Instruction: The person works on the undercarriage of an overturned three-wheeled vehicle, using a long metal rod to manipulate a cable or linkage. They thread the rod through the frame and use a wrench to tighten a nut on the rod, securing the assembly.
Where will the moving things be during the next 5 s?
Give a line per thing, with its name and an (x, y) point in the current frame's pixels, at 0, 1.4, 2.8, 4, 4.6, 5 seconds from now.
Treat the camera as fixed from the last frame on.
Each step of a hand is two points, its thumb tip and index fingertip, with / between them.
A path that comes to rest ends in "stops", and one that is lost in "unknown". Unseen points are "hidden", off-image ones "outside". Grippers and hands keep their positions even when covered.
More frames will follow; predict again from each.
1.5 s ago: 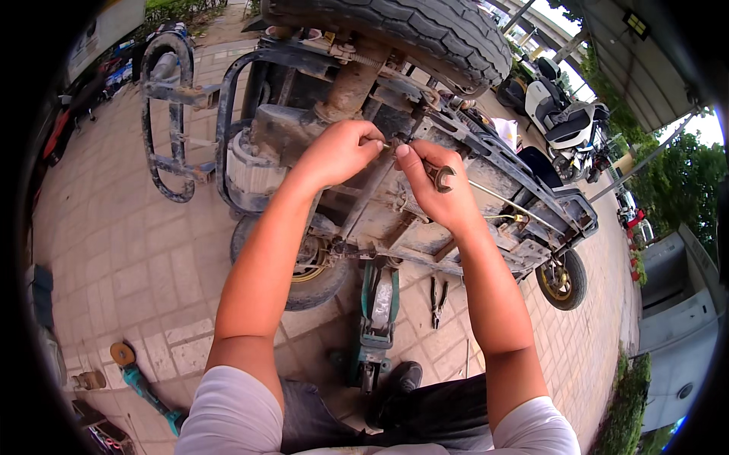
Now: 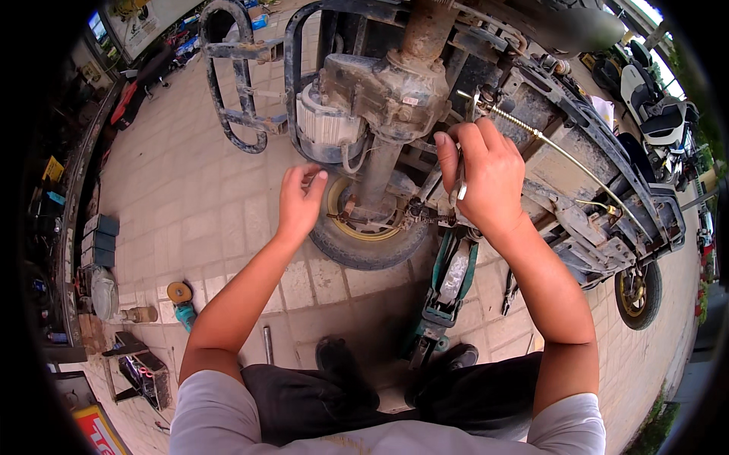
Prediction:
silver open-end wrench: (465, 154) (534, 88) (450, 158) (459, 152) (508, 134) (458, 120)
left hand: (328, 175)/(319, 171) (303, 198)/(310, 208) (315, 223)/(322, 228) (313, 222)/(315, 227) (334, 179)/(339, 174) (457, 131)/(441, 136)
right hand: (441, 141)/(460, 146) (490, 76)/(497, 108) (421, 167)/(440, 163) (424, 158)/(444, 155) (473, 115)/(489, 143) (438, 169)/(440, 162)

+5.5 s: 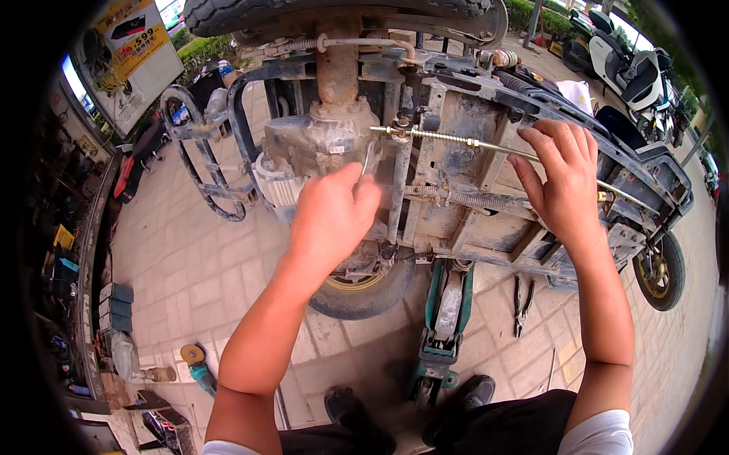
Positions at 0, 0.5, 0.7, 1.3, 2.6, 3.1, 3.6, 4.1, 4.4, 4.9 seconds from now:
silver open-end wrench: (362, 182) (363, 158) (350, 175) (370, 200) (361, 195) (372, 189) (343, 180) (330, 146) (350, 184) (361, 199)
left hand: (366, 183)/(356, 193) (371, 155)/(356, 180) (374, 148)/(358, 173) (379, 190)/(363, 207) (377, 176)/(360, 196) (387, 164)/(372, 188) (366, 160)/(347, 186) (376, 138)/(364, 157) (378, 154)/(365, 177) (375, 176)/(360, 198)
right hand: (517, 159)/(528, 147) (507, 154)/(528, 161) stops

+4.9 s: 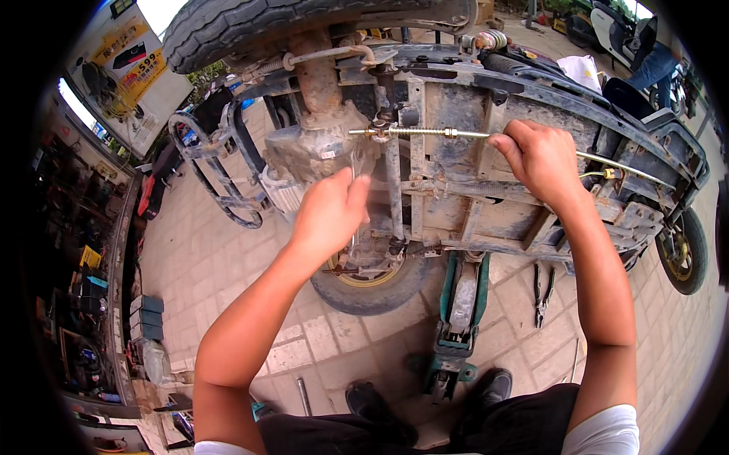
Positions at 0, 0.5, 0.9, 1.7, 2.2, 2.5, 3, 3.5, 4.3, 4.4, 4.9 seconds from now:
silver open-end wrench: (357, 199) (321, 168) (376, 170) (313, 157) (323, 127) (334, 167) (342, 181) (390, 195) (369, 172) (372, 168) (349, 193)
left hand: (367, 176)/(356, 198) (362, 143)/(350, 161) (385, 157)/(373, 181) (348, 139)/(324, 159) (358, 129)/(346, 146) (364, 136)/(356, 158) (349, 155)/(365, 167) (391, 218)/(394, 217) (373, 171)/(384, 163) (375, 170)/(385, 160) (349, 167)/(369, 180)

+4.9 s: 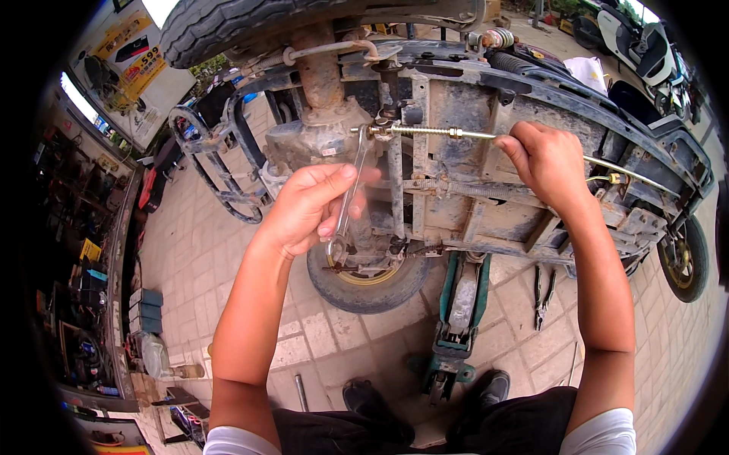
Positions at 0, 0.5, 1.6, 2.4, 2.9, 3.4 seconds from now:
silver open-end wrench: (350, 191) (371, 169) (370, 170) (349, 190) (369, 177) (363, 195)
left hand: (351, 165)/(371, 179) (378, 173)/(385, 164) (377, 170)/(384, 166) (356, 161)/(369, 181) (373, 174)/(381, 173) (364, 176)/(377, 180)

